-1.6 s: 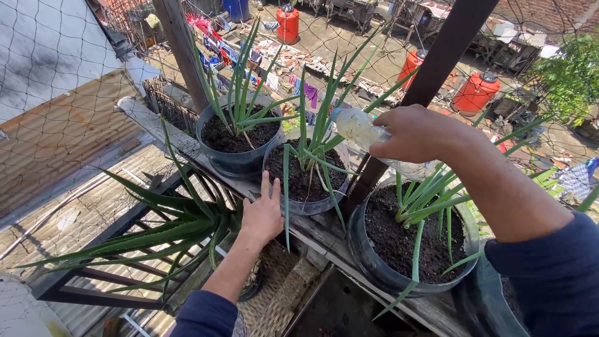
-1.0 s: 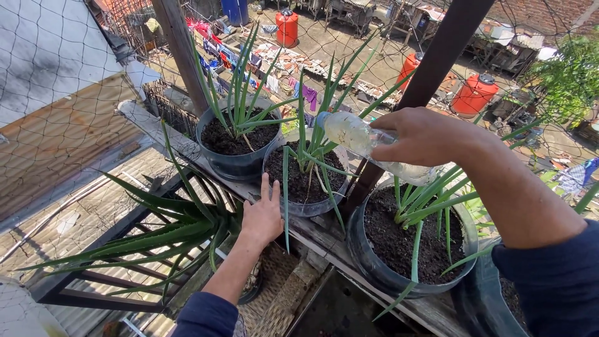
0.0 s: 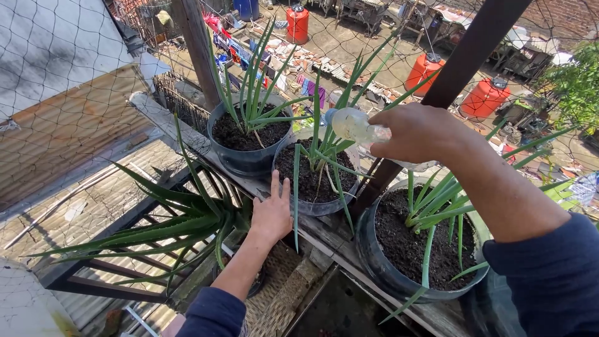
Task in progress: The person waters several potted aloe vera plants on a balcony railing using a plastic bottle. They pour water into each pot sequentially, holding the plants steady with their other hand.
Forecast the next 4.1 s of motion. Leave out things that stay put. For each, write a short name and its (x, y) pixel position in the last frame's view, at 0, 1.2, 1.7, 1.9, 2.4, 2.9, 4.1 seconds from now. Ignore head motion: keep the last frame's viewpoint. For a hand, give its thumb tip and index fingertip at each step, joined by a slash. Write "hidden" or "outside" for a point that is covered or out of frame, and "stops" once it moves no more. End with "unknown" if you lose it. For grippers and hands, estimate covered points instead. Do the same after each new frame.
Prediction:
clear plastic bottle with blue cap: (378, 139) (360, 134) (360, 133) (356, 134) (352, 133) (364, 132) (374, 154)
right hand: (361, 148)/(374, 124) (341, 133)/(353, 120) (341, 133)/(354, 117) (340, 137)/(350, 119) (335, 135)/(341, 119) (351, 132)/(363, 113) (369, 160)/(370, 132)

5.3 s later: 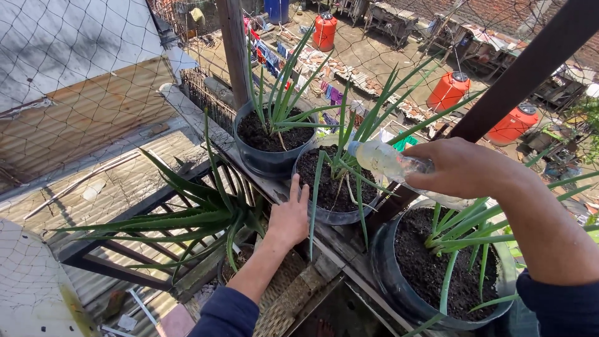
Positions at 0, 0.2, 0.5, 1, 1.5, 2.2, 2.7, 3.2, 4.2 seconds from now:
clear plastic bottle with blue cap: (408, 171) (416, 180) (416, 178) (382, 175) (387, 181) (345, 156) (343, 142) (348, 166) (363, 176)
right hand: (404, 175)/(403, 151) (412, 186)/(410, 158) (418, 186)/(413, 154) (382, 182)/(374, 157) (392, 189)/(382, 166) (338, 163)/(342, 143) (335, 155)/(338, 133) (346, 173)/(344, 152) (370, 192)/(364, 163)

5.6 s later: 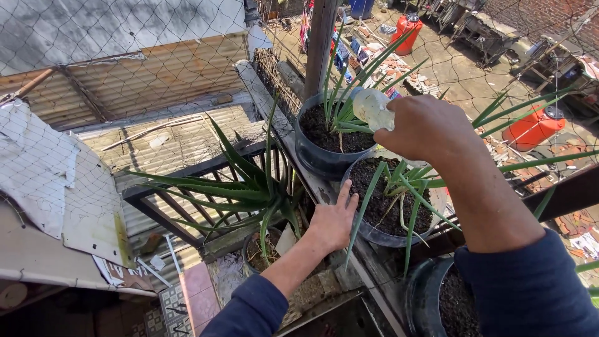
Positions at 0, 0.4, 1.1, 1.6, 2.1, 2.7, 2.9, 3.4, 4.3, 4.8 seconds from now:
clear plastic bottle with blue cap: (388, 123) (368, 120) (374, 117) (371, 102) (378, 98) (381, 102) (382, 97) (383, 100) (391, 119) (367, 125)
left hand: (339, 228)/(356, 195) (341, 231)/(356, 196) (343, 233)/(357, 197) (344, 234)/(357, 198) (348, 235)/(358, 196) (350, 233)/(359, 196) (352, 232)/(360, 196) (352, 231)/(360, 195) (362, 128)/(356, 127) (376, 105)/(363, 110)
right hand: (380, 133)/(389, 112) (361, 132)/(375, 124) (355, 118)/(372, 103) (357, 98)/(372, 88) (365, 92)/(377, 81) (368, 96)/(378, 81) (373, 96)/(382, 81) (376, 98)/(383, 87) (383, 119)/(394, 106) (369, 137)/(380, 116)

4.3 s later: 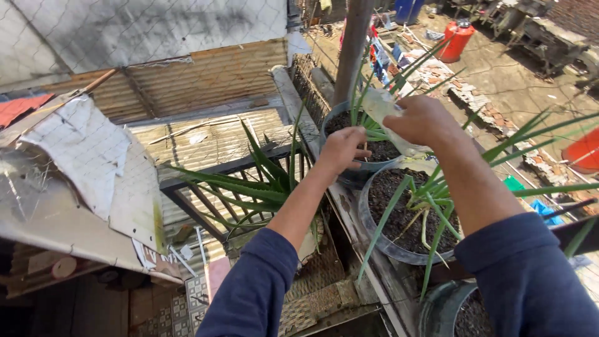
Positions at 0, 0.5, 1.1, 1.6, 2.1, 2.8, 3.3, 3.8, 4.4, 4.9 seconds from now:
clear plastic bottle with blue cap: (393, 121) (369, 126) (313, 129) (301, 123) (305, 104) (303, 99) (307, 104) (307, 101) (312, 99) (316, 97)
left hand: (362, 129)/(359, 128) (380, 107)/(370, 112) (335, 135)/(331, 114) (314, 136)/(314, 109) (323, 121)/(319, 98) (319, 115)/(316, 91) (322, 122)/(310, 110) (324, 120)/(317, 105) (327, 115)/(332, 96) (331, 111)/(341, 88)
right hand: (383, 120)/(397, 108) (364, 139)/(379, 117) (423, 292)/(429, 264) (363, 237)/(380, 233) (377, 237)/(373, 234) stops

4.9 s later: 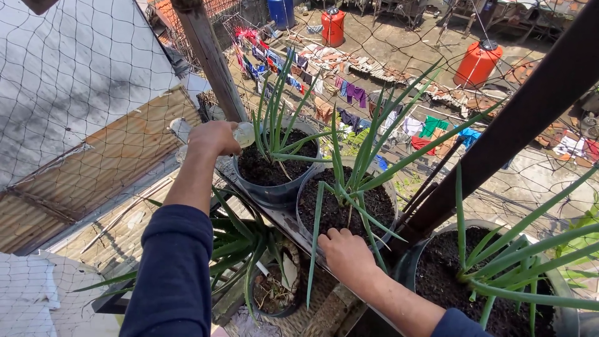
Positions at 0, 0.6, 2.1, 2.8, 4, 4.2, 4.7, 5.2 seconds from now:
clear plastic bottle with blue cap: (218, 143) (227, 132) (210, 148) (216, 164) (208, 155) (209, 157) (216, 160) (208, 153)
left hand: (238, 151)/(241, 125) (243, 142)/(249, 114) (232, 156)/(226, 147) (231, 162)/(234, 147) (223, 154)/(226, 138) (228, 153)/(227, 139) (237, 161)/(235, 143) (226, 152)/(226, 138)
right hand: (335, 250)/(329, 249) (337, 251)/(329, 249) (335, 250)/(331, 250) (311, 237)/(312, 228) stops

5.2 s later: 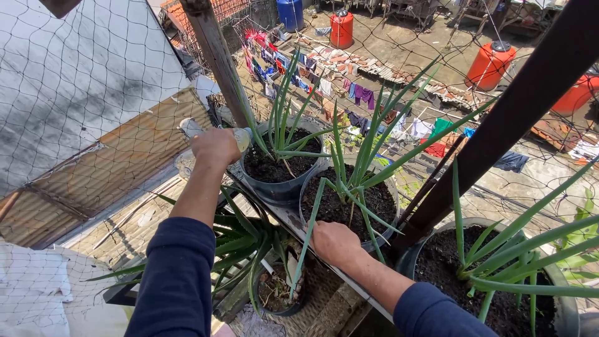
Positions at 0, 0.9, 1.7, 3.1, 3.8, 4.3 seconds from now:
clear plastic bottle with blue cap: (214, 151) (207, 148) (224, 164) (242, 152) (251, 139) (232, 140)
left hand: (232, 150)/(232, 136) (223, 146)/(222, 137) (243, 162)/(247, 147) (260, 151)/(267, 132) (267, 141)/(274, 120) (252, 143)/(256, 123)

